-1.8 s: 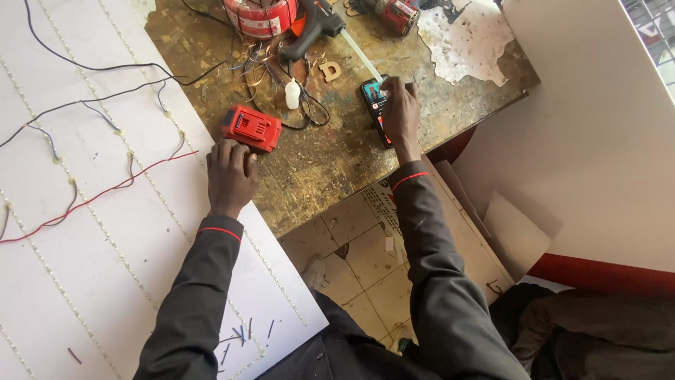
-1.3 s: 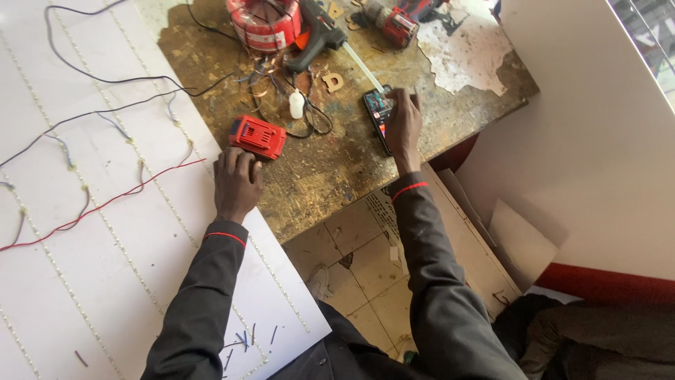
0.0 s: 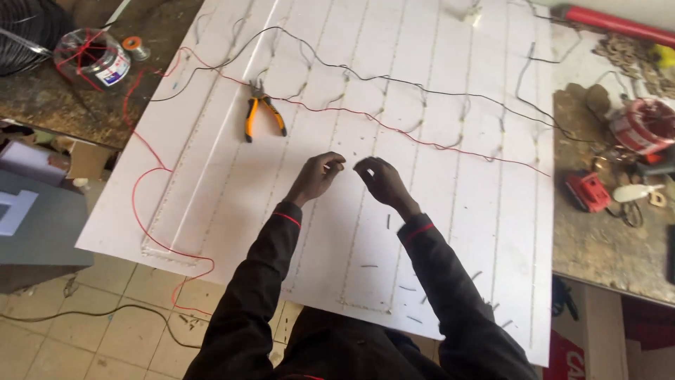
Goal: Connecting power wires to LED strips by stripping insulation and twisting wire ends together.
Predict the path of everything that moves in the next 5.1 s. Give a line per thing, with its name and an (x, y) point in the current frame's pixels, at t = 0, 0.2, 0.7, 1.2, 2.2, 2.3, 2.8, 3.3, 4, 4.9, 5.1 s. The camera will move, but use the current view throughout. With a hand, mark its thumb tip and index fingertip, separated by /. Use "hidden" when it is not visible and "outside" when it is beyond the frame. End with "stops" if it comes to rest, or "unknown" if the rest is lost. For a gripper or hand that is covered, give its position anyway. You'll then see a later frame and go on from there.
long black power wire: (346, 69) (346, 69) (346, 69) (306, 60) (301, 59) (301, 60) (299, 53) (297, 58) (299, 57) (296, 57) (293, 60)
short blue lead wire: (306, 56) (306, 56) (306, 56) (306, 56) (296, 55) (296, 54) (294, 55) (295, 58) (294, 53) stops
left hand: (341, 165)/(345, 161) (298, 141)/(304, 137) (271, 48)/(278, 34) (287, 45)/(291, 48) (290, 47)/(290, 48) (290, 46)/(290, 42) (287, 35)/(291, 38) (286, 43)/(286, 51) (288, 45)/(286, 45) (282, 41)/(281, 45) (284, 42)/(281, 52)
right hand: (358, 170)/(356, 169) (321, 140)/(314, 136) (298, 53)/(301, 36) (303, 52)/(302, 47) (298, 46)/(297, 48) (300, 45)/(298, 48) (291, 38)/(301, 32) (295, 57)/(288, 44) (292, 40)/(292, 47) (291, 49)/(291, 52) (288, 47)/(289, 51)

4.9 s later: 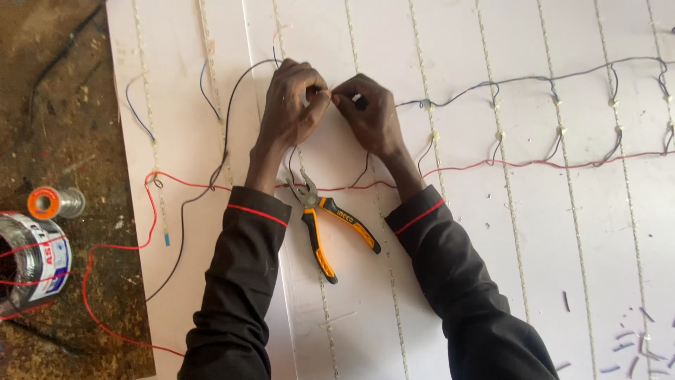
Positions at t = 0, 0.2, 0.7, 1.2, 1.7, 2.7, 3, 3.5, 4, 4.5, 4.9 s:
left hand: (324, 95)/(321, 101) (321, 92)/(320, 108) (331, 86)/(337, 91) (331, 83)/(332, 90) (325, 96)/(331, 99) (332, 88)/(331, 98) (320, 86)/(323, 93) (327, 90)/(334, 89) (325, 96)/(324, 102) (324, 95)/(320, 106) (318, 95)/(326, 103)

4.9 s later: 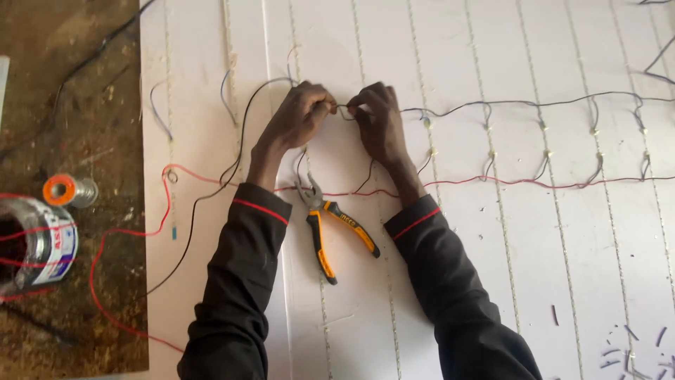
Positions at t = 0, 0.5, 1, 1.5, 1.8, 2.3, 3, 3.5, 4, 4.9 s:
orange and black pliers: (322, 216) (322, 216) (322, 216) (322, 216) (322, 216) (322, 222) (347, 215) (294, 146) (275, 108) (276, 103)
long black power wire: (342, 106) (339, 98) (346, 90) (348, 93) (349, 87) (338, 95) (343, 100) (348, 82) (334, 82) (331, 87)
left hand: (328, 106)/(334, 114) (317, 92)/(306, 94) (331, 81)/(306, 78) (286, 98)/(298, 92) (280, 93)/(287, 89) (281, 97)/(276, 99) (255, 113)/(261, 99) (256, 73)/(268, 70) (253, 75)/(261, 74) (237, 85)/(247, 119)
right hand: (348, 107)/(351, 107) (366, 108)/(360, 110) (362, 97)/(366, 104) (365, 91)/(366, 102) (351, 133)/(360, 120) (309, 249)/(333, 211) (334, 212)/(328, 196) (283, 155)/(283, 137) (259, 109)/(265, 98) (252, 110)/(261, 91)

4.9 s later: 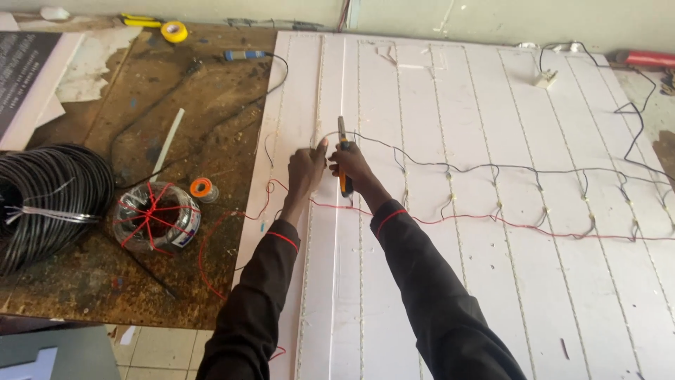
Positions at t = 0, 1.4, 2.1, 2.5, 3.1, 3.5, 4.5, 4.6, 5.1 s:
orange and black pliers: (345, 154) (352, 154) (352, 194) stops
long black power wire: (385, 145) (397, 139) (390, 143) (378, 138) (358, 132) (370, 135) (350, 127) (349, 126) (353, 132)
short blue lead wire: (357, 149) (357, 149) (357, 149) (346, 142) (357, 152) (346, 136) (346, 135) (346, 136) (352, 142)
left hand: (328, 138)/(326, 161) (325, 128)/(325, 135) (338, 133)/(344, 131) (339, 130)/(341, 128) (339, 130)/(341, 131) (343, 135)/(344, 131) (343, 128)/(342, 126) (345, 128)/(342, 127) (349, 134)/(350, 134)
right hand: (328, 157)/(334, 147) (339, 164)/(345, 147) (347, 184)/(341, 170) (353, 149)/(351, 139) (353, 142)/(353, 143) (348, 143)/(346, 137) (353, 137)/(352, 125) stops

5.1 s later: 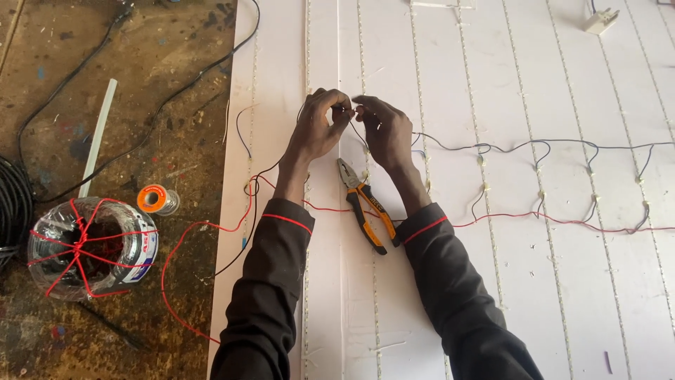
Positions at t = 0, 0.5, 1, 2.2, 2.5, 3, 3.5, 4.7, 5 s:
long black power wire: (355, 110) (353, 113) (355, 114) (357, 119) (361, 118) (365, 119) (352, 108) (358, 120) (352, 120)
right hand: (359, 109)/(352, 98) (357, 107)/(363, 107) (358, 110)/(364, 116) (359, 112)/(357, 113) (367, 110)/(365, 111) (384, 100)/(387, 93) (363, 116)/(351, 107) (368, 130)/(362, 101) (350, 121)/(349, 119)

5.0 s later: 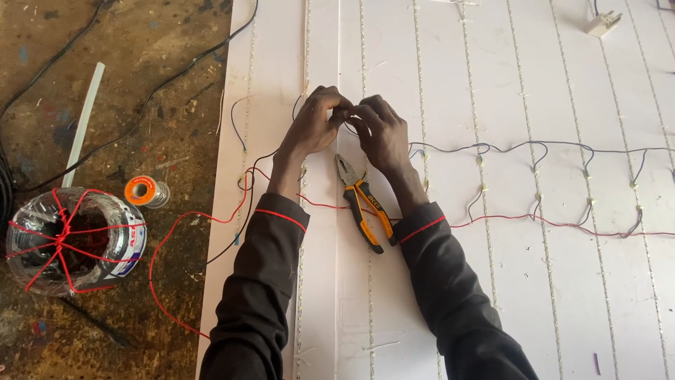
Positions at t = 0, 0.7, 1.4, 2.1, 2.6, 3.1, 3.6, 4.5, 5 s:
long black power wire: (351, 114) (366, 113) (347, 110) (353, 115) (354, 111) (351, 114) (358, 113) (362, 117) (351, 115)
right hand: (349, 115)/(349, 113) (372, 96)/(370, 103) (347, 116)/(346, 110) (357, 120)/(369, 83) (363, 118)/(348, 106) (364, 117)/(352, 114) (357, 128)/(355, 101) (371, 103)/(366, 98) (351, 116)/(350, 115)

